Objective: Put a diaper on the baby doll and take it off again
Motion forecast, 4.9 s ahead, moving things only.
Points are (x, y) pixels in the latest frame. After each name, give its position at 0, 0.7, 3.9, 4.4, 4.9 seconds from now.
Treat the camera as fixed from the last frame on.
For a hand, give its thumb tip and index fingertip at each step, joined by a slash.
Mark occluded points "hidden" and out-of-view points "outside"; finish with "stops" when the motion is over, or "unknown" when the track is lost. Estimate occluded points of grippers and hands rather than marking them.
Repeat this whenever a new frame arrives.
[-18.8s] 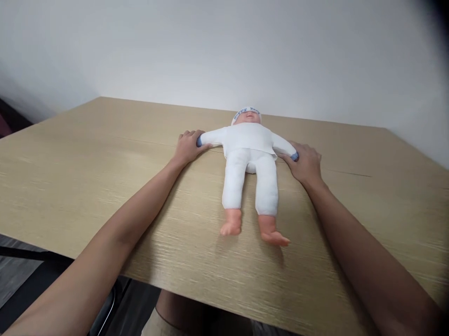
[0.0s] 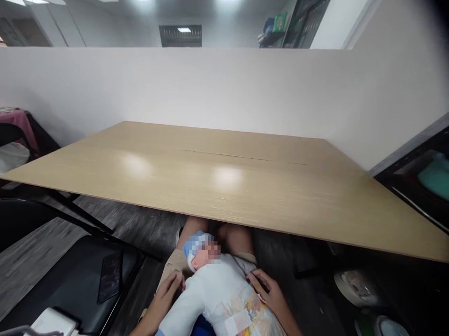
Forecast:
baby doll in white outfit: (230, 306) (236, 297) (214, 288) (216, 285) (213, 294)
white disposable diaper: (249, 315) (263, 319) (244, 232) stops
right hand: (249, 274)/(247, 281) (260, 279)/(254, 276) (271, 265)/(283, 250) (235, 259)/(230, 253) (246, 259)/(234, 247)

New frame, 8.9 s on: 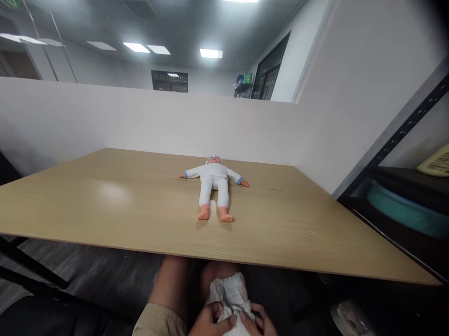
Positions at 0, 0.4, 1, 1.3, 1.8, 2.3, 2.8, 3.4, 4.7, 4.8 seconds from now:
baby doll in white outfit: (214, 175) (214, 175) (214, 175) (214, 175) (214, 175) (214, 175) (214, 175) (216, 175) (208, 167) (209, 167)
white disposable diaper: (232, 306) (236, 300) (217, 280) (215, 283) (212, 273) (214, 261) (214, 255) (215, 251) (210, 198) (210, 195)
left hand: (238, 316)/(231, 322) (228, 330)/(218, 317) (210, 275)/(206, 278) (211, 276)/(206, 278) (203, 273)/(203, 275) (197, 212)/(203, 203) (196, 207)/(211, 207) (222, 209)/(228, 208) (221, 168)/(226, 161) (221, 171)/(225, 164)

